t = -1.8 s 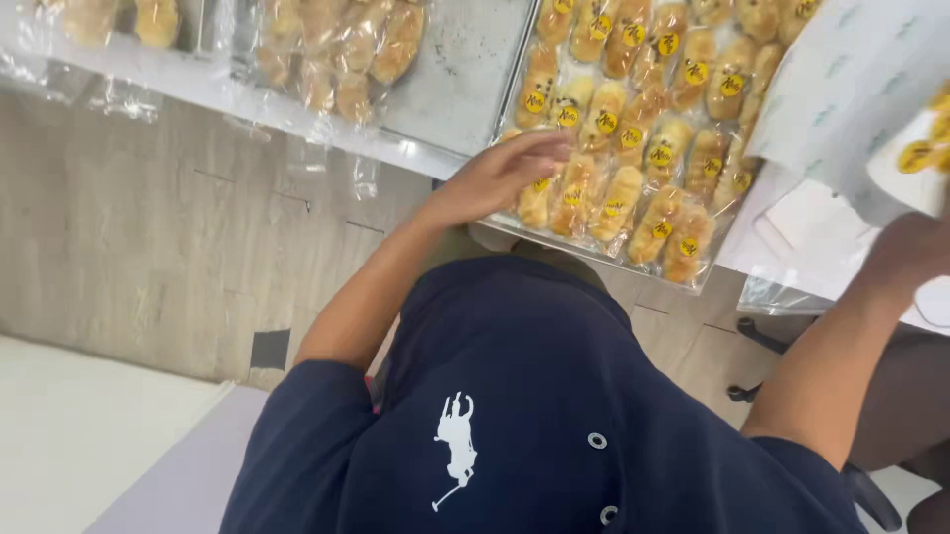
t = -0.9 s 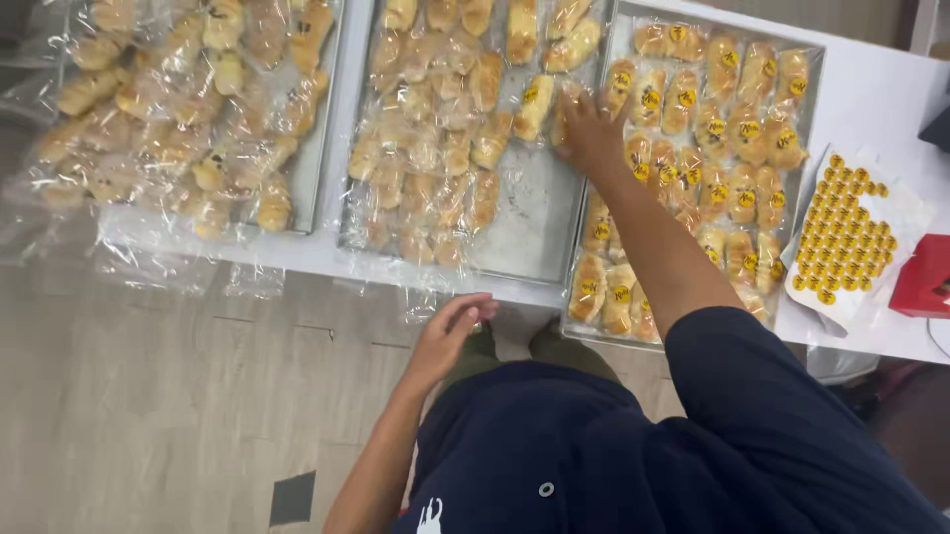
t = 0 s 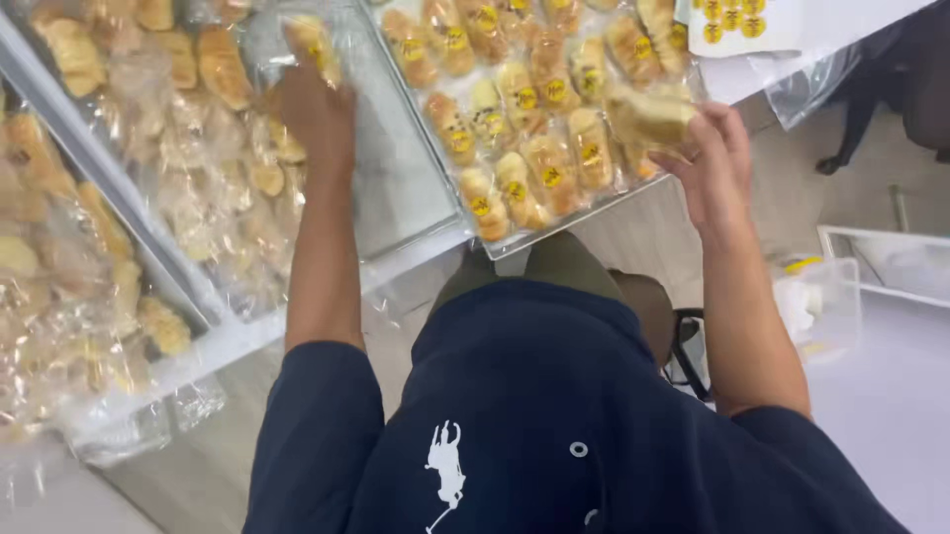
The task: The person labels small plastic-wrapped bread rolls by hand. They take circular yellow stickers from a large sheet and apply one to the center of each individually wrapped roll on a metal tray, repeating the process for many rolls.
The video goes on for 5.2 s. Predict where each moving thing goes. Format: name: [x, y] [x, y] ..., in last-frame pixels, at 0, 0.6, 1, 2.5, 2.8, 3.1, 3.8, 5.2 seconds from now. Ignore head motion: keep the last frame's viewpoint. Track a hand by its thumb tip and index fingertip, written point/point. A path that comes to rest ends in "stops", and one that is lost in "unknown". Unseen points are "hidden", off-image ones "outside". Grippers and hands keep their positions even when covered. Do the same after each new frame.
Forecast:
sheet of round yellow stickers: [739, 21] [739, 21] outside outside outside outside outside outside
wrapped golden bread roll: [653, 116] [645, 23] [631, 30] stops
wrapped pale bread roll: [313, 49] outside [612, 17] hidden hidden [584, 43] stops
round yellow sticker: hidden hidden hidden [603, 71] [624, 70] [644, 68] outside [491, 195]
left hand: [338, 80]/[275, 23] [624, 13]/outside [653, 41]/[610, 10] [594, 52]/[601, 34] [610, 62]/[608, 40] [640, 53]/[647, 25] outside [299, 235]/[310, 240]
right hand: [690, 112]/[695, 109] [660, 69]/[656, 58] [740, 60]/outside [619, 47]/[611, 29] [628, 60]/[620, 34] [661, 48]/[657, 34] outside [491, 191]/[492, 181]

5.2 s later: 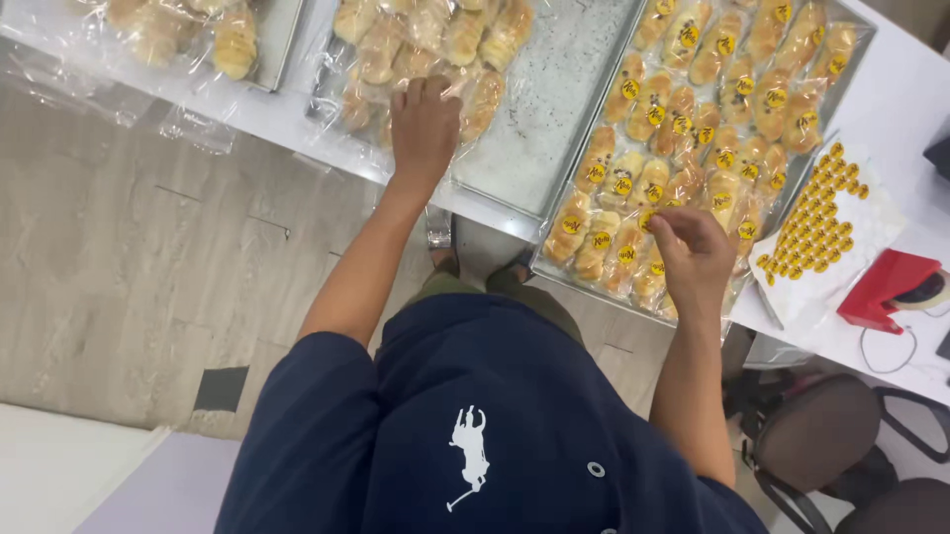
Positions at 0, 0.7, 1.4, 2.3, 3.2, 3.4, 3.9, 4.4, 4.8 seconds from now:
wrapped ridged bread roll: [481, 104] [492, 109] [523, 169] [575, 190] [585, 200] [629, 229] [713, 208] [753, 192] [785, 190]
round yellow sticker: [649, 220] [651, 215] [645, 208] hidden [615, 207] [645, 245] [725, 233] [772, 221] hidden
left hand: [444, 109]/[448, 121] [480, 121]/[481, 120] [498, 226]/[485, 224] [499, 172]/[501, 164] [524, 160]/[532, 155] [615, 149]/[607, 156] [739, 185]/[708, 167] [743, 201]/[745, 180] [821, 156]/[817, 105]
right hand: [654, 217]/[660, 212] [650, 223]/[652, 216] [645, 216]/[649, 208] [615, 212]/[622, 213] [604, 219]/[605, 162] [640, 254]/[626, 217] [730, 235]/[722, 213] [773, 198]/[809, 165] [845, 169]/[855, 159]

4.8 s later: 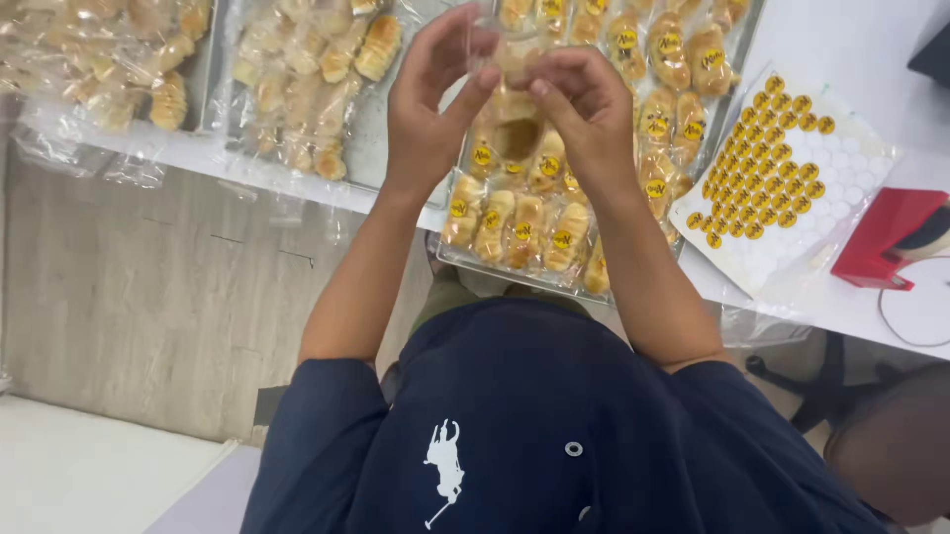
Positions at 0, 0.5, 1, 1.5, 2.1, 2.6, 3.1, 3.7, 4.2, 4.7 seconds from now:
wrapped ridged bread roll: [515, 119] [425, 115] [346, 111] [346, 110] [346, 109] [370, 92] [397, 143] [405, 147] [407, 143] [556, 153]
left hand: [493, 75]/[472, 27] [377, 43]/[386, 7] [341, 81]/[347, 48] [385, 79]/[370, 39] [350, 89]/[341, 85] [352, 56]/[361, 71] [386, 143]/[379, 156] [388, 142]/[381, 151] [396, 130]/[397, 133] [537, 156]/[545, 140]
right hand: [532, 81]/[537, 70] [363, 2]/[357, 7] [575, 12]/[581, 6] [357, 66]/[359, 65] [380, 92]/[384, 89] [392, 69]/[398, 71] [419, 140]/[420, 153] [436, 148]/[439, 146] [424, 132]/[434, 129] [569, 155]/[571, 144]

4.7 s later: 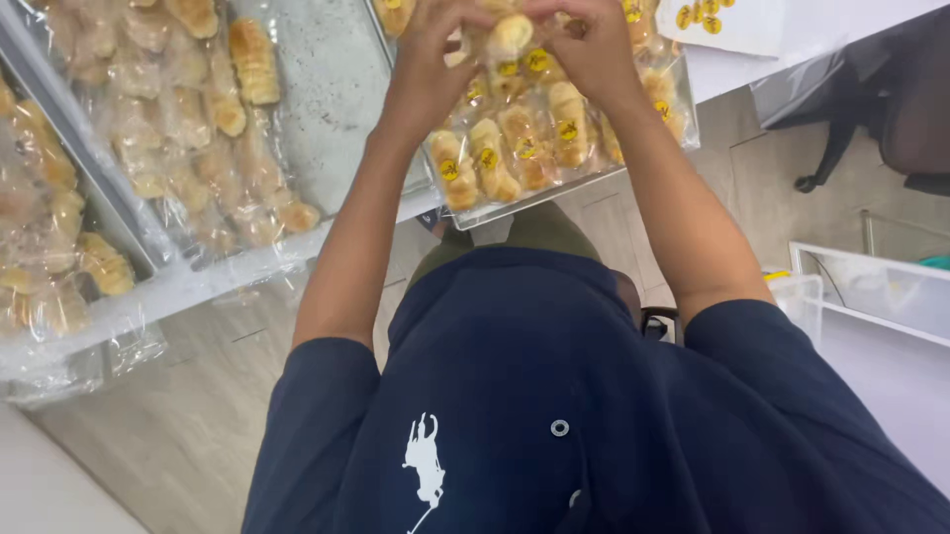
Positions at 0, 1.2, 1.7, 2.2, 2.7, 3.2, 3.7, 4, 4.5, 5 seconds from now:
sheet of round yellow stickers: [720, 21] outside outside outside outside outside outside outside outside outside
wrapped ridged bread roll: [509, 42] [546, 21] stops
wrapped ridged bread roll: [254, 61] [254, 61] [254, 61] [254, 61] [254, 61] [254, 61] [254, 61] [271, 75] [301, 100] [335, 129]
round yellow sticker: [508, 67] [555, 28] stops
round yellow sticker: hidden hidden hidden hidden hidden hidden hidden outside outside [473, 63]
left hand: [489, 59]/[490, 34] outside outside [701, 14]/[693, 4] [690, 13]/[676, 7] outside [707, 3]/outside outside [278, 111]/[294, 114] [261, 139]/[275, 126]
right hand: [521, 35]/[518, 20] outside outside outside outside outside outside outside outside [474, 54]/[481, 38]

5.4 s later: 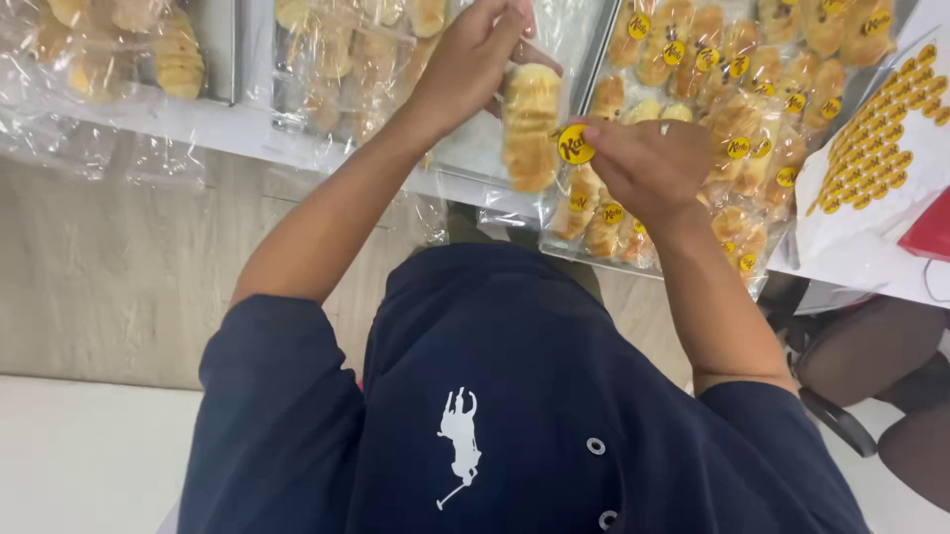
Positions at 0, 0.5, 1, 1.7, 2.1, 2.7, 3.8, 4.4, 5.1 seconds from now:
wrapped ridged bread roll: [530, 126] [510, 97] [505, 94] [505, 94] [505, 94] [505, 94] [505, 94] [501, 96] outside
wrapped plump bread roll: hidden hidden hidden outside outside [597, 52] [737, 143] [714, 142] [714, 142]
round yellow sticker: [574, 144] [509, 110] [507, 101] [507, 101] [507, 101] [507, 101] [507, 101] [495, 100] hidden
round yellow sticker: [667, 143] [570, 165] [649, 163] [680, 146] [628, 33] [591, 67] hidden [720, 133] [720, 133]
left hand: [525, 5]/[527, 37] outside/[525, 7] outside outside outside outside [696, 121]/[684, 77] [537, 24]/[525, 35] outside
right hand: [594, 127]/[593, 131] [582, 170]/[578, 164] [646, 180]/[654, 166] [677, 153]/[678, 148] [629, 32]/[646, 19] [589, 69]/[626, 16] [810, 182]/[797, 174] [677, 219]/[660, 220] outside

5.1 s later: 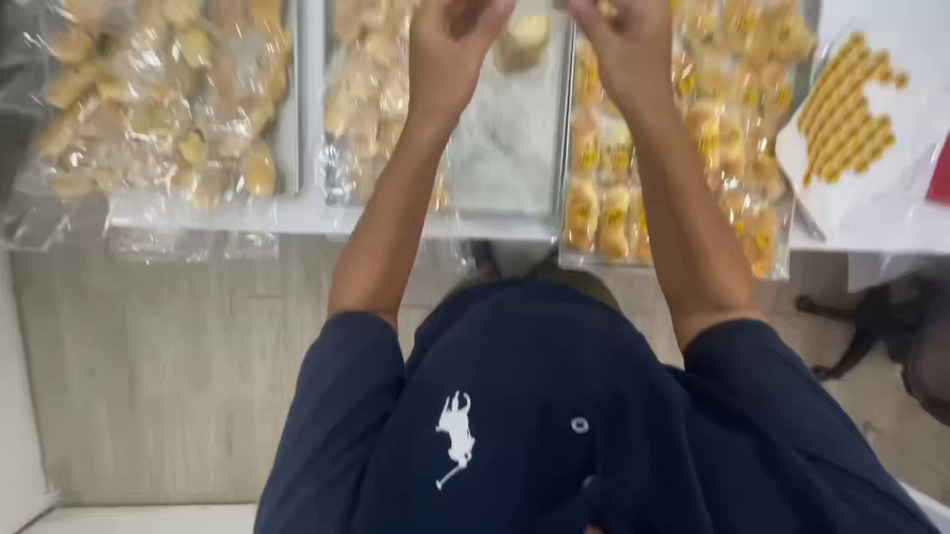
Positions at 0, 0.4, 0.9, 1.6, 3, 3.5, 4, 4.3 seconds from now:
wrapped ridged bread roll: [522, 37] [512, 103] [520, 116] hidden hidden [504, 145] [541, 114] [512, 158]
left hand: [504, 59]/[493, 59] [533, 100]/[534, 97] [558, 107]/[500, 42] [581, 105]/[587, 77] [537, 129]/[546, 83] [508, 107]/[503, 75] [538, 110]/[474, 44] [516, 125]/[513, 127]
right hand: [559, 53]/[553, 59] [542, 82]/[545, 70] [548, 93]/[563, 66] [594, 76]/[590, 79] [562, 102]/[557, 103] [636, 107]/[630, 114] [556, 84]/[557, 92] [557, 130]/[550, 134]

